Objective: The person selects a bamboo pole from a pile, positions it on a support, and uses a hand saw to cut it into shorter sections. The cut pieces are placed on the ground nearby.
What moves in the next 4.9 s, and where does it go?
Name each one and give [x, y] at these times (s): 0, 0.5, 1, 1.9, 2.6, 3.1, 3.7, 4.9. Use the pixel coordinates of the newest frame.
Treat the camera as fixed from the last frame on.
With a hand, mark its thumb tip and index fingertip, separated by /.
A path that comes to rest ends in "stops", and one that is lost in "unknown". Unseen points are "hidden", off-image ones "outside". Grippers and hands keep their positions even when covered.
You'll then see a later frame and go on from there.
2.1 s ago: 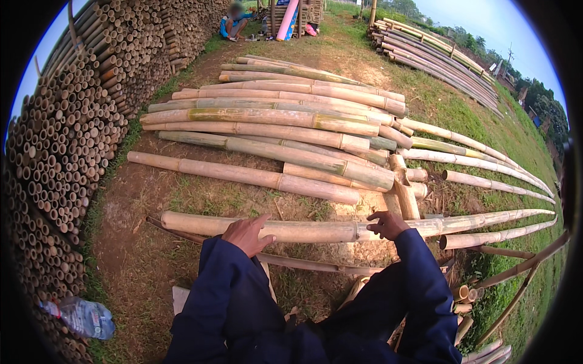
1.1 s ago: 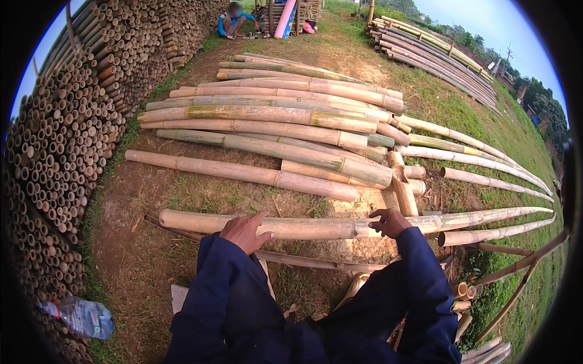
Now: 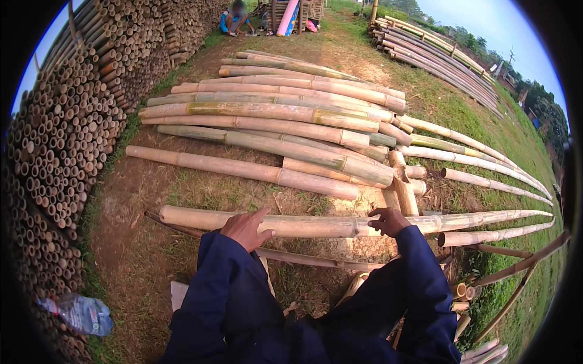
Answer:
long thick bamboo pole: [351, 227] [350, 226] [350, 226] [350, 226] [350, 226] [350, 226] [350, 226] [359, 240]
left hand: [273, 232]/[266, 208] [273, 232]/[265, 208] [272, 233]/[265, 209] [272, 233]/[265, 209] [271, 232]/[264, 209] [272, 232]/[264, 209] [272, 232]/[264, 209] [324, 247]/[326, 222]
right hand: [369, 224]/[371, 216] [370, 223]/[371, 216] [370, 224]/[371, 216] [370, 223]/[371, 216] [371, 224]/[372, 216] [371, 224]/[372, 217] [371, 224]/[372, 216] [392, 246]/[390, 214]

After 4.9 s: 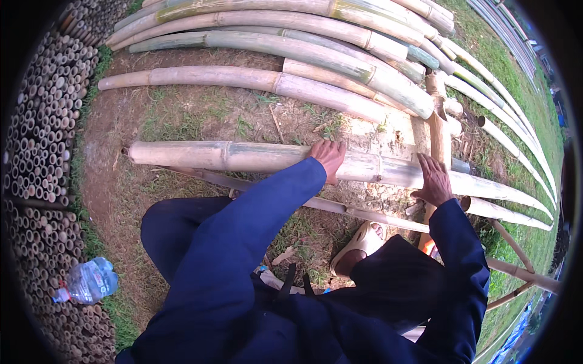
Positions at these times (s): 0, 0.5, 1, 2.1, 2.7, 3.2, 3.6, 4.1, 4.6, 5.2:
long thick bamboo pole: [373, 168] [356, 168] [266, 123] [335, 149] [335, 149] [335, 149] [335, 149] [335, 149] [335, 149] [343, 147]
thin bamboo measuring stick: [314, 203] [314, 203] [314, 203] [251, 190] [272, 188] [281, 198] [218, 179] [218, 169] [224, 157] [236, 150]
left hand: [332, 180]/[337, 147] [310, 178]/[313, 149] [165, 143]/[167, 115] [219, 174]/[206, 154] [229, 196]/[225, 182] [230, 201]/[228, 192] [207, 178]/[208, 173] [174, 160]/[172, 151] [171, 147]/[171, 137] [189, 151]/[183, 133]
right hand: [415, 194]/[420, 153] [397, 180]/[393, 155] [240, 141]/[240, 117] [293, 209]/[296, 190] [338, 215]/[341, 193] [351, 214]/[354, 205] [362, 208]/[367, 203] [357, 199]/[369, 193] [329, 186]/[345, 174] [332, 175]/[333, 153]

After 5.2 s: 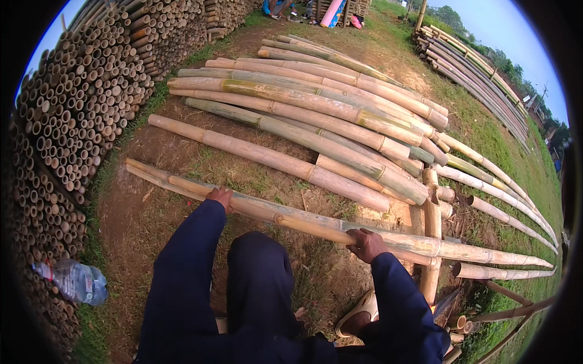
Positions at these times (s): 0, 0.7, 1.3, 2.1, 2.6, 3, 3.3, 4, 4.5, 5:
long thick bamboo pole: [355, 231] [385, 240] [399, 242] [404, 243] [388, 251] [366, 250] [350, 242] [344, 237] stops
thin bamboo measuring stick: [278, 218] [291, 214] [315, 216] [348, 226] [279, 216] [257, 210] [248, 203] [242, 198] [239, 201] [245, 200]
left hand: [230, 211]/[228, 194] [327, 241]/[333, 213] [329, 241]/[336, 212] [356, 248]/[372, 221] [364, 249]/[364, 239] [340, 252]/[344, 235] [329, 246]/[334, 228] [330, 233]/[323, 219] [330, 231]/[321, 218] [333, 235]/[328, 222]
right hand: [347, 248]/[349, 233] [337, 232]/[337, 224] [357, 236]/[360, 220] [387, 252]/[391, 226] [399, 255]/[398, 234] [379, 255]/[378, 235] [364, 251]/[366, 229] [372, 239]/[369, 233] [373, 236]/[369, 228] [378, 240]/[375, 232]

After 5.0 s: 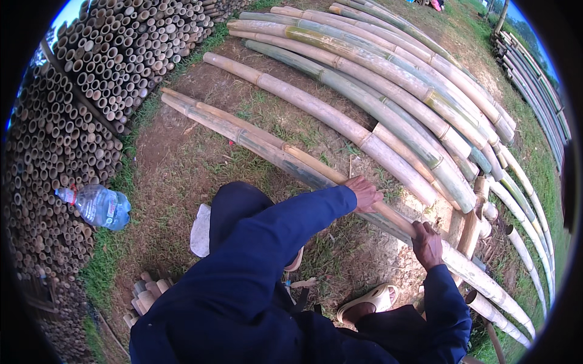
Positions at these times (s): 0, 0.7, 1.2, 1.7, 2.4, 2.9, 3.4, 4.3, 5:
long thick bamboo pole: [383, 221] [383, 220] [388, 222] [394, 227] [414, 237] [422, 234] [423, 238] [420, 241] [413, 234]
thin bamboo measuring stick: [290, 149] [290, 146] [297, 150] [300, 153] [332, 175] [343, 175] [328, 172] stops
hand saw with orange handle: [424, 329] [424, 329] [424, 329] [424, 329] [424, 329] [424, 324] [427, 320] [433, 292] [398, 273]
left hand: [372, 213]/[371, 197] [375, 207]/[374, 189] [383, 214]/[384, 194] [385, 219]/[383, 198] [368, 208]/[375, 186] [366, 196]/[367, 177] [373, 208]/[371, 188] stops
right hand: [415, 236]/[414, 226] [413, 232]/[417, 214] [416, 233]/[414, 215] [414, 234]/[410, 218] [467, 310]/[476, 301] [399, 340]/[410, 341] [410, 325]/[418, 326] [429, 350]/[430, 347] [395, 313]/[396, 315]

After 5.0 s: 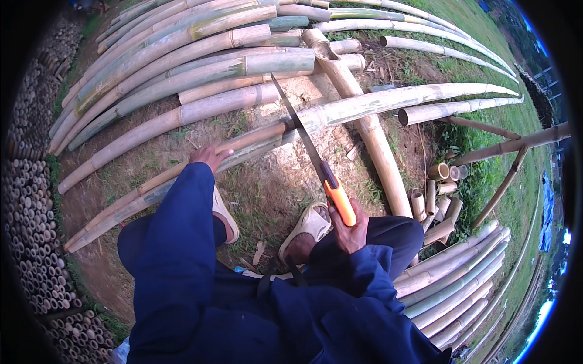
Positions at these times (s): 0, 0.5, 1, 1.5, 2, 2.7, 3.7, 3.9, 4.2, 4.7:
long thick bamboo pole: [287, 131] [291, 132] [287, 133] [278, 142] [278, 138] [280, 139] [279, 133] stops
thin bamboo measuring stick: [178, 170] [180, 170] [179, 172] [153, 185] [151, 185] [153, 184] [174, 155] [176, 161] stops
hand saw with orange handle: [319, 166] [316, 157] [312, 148] [312, 140] [312, 140] [317, 137] [311, 144] [308, 145] [315, 162] [303, 145]
left hand: [233, 151]/[218, 139] [234, 152]/[218, 141] [234, 152]/[218, 142] [243, 149]/[224, 138] [243, 146]/[227, 137] [241, 148]/[224, 141] [229, 130]/[212, 123] [264, 151]/[242, 122] [263, 159]/[245, 133] [261, 155]/[244, 132]
right hand: [330, 206]/[335, 205] [326, 198]/[329, 195] [322, 189]/[325, 186] [339, 176]/[341, 174] [342, 171]/[346, 173] [347, 168]/[350, 170] [325, 187]/[328, 181] [319, 189]/[322, 187] [325, 210]/[329, 206] [313, 189]/[316, 183]

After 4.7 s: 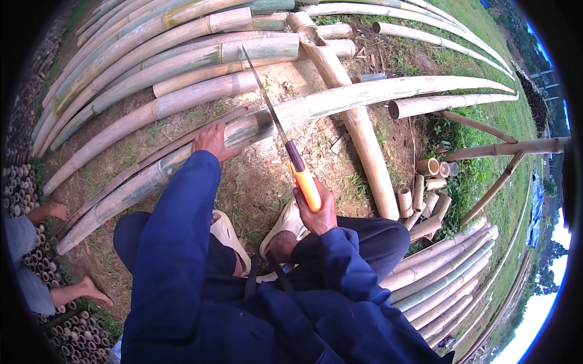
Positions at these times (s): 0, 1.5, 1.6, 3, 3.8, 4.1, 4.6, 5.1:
hand saw with orange handle: [286, 141] [312, 190] [309, 182] [310, 180] [297, 138] [297, 142] [297, 147] [299, 158]
right hand: [296, 190]/[299, 183] [322, 248]/[324, 238] [320, 238]/[322, 228] [321, 237]/[324, 229] [305, 197]/[313, 189] [307, 203]/[312, 196] [311, 205]/[314, 204] [314, 218]/[317, 215]

